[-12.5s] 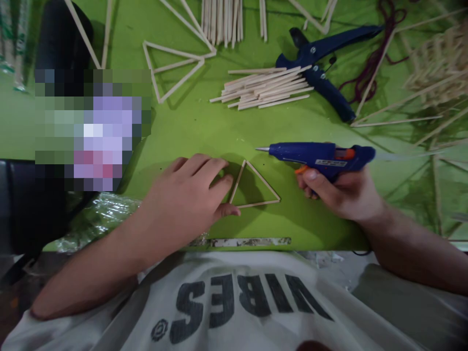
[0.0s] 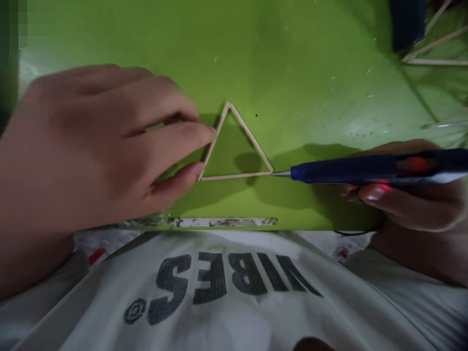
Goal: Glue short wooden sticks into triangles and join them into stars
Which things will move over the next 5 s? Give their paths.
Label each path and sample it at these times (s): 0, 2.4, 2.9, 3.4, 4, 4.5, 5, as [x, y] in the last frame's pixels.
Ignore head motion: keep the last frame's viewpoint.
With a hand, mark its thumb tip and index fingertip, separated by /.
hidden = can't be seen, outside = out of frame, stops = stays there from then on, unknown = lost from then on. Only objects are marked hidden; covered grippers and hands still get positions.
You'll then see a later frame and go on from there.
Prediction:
blue hot glue gun: [384, 169] outside outside hidden hidden hidden hidden
left hand: [186, 172]/[206, 140] [184, 147]/[188, 152] [173, 143]/[191, 156] [171, 138]/[194, 147] [165, 138]/[197, 148] [182, 146]/[193, 141] [193, 170]/[199, 177]
right hand: [348, 196]/[358, 166] outside/[396, 176] unknown

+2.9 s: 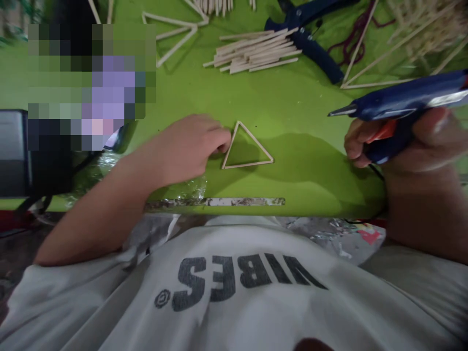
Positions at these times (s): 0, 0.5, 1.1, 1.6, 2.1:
blue hot glue gun: [406, 102] [440, 72] [345, 135] [385, 136] [379, 138]
left hand: [205, 149]/[215, 158] [205, 145]/[218, 152] [202, 146]/[220, 152] [212, 148]/[217, 147] [219, 164]/[222, 171]
right hand: [431, 117]/[365, 135] [456, 64]/[377, 114] [330, 155]/[311, 152] [380, 157]/[342, 151] [365, 160]/[340, 156]

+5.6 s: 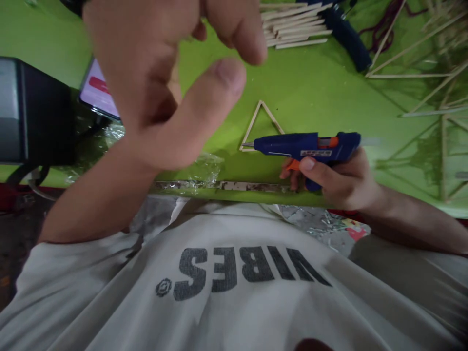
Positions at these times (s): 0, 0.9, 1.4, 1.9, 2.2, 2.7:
left hand: [281, 125]/[280, 85] [227, 92]/[227, 99] [224, 98]/[227, 104] stops

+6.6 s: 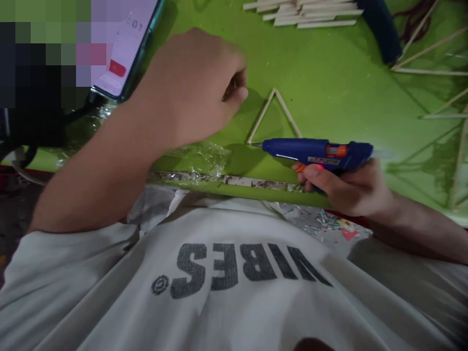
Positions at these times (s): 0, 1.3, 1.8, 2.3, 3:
left hand: [237, 92]/[234, 95] [236, 85]/[237, 95] [237, 82]/[235, 94] [236, 87]/[233, 98] [229, 90]/[231, 96]

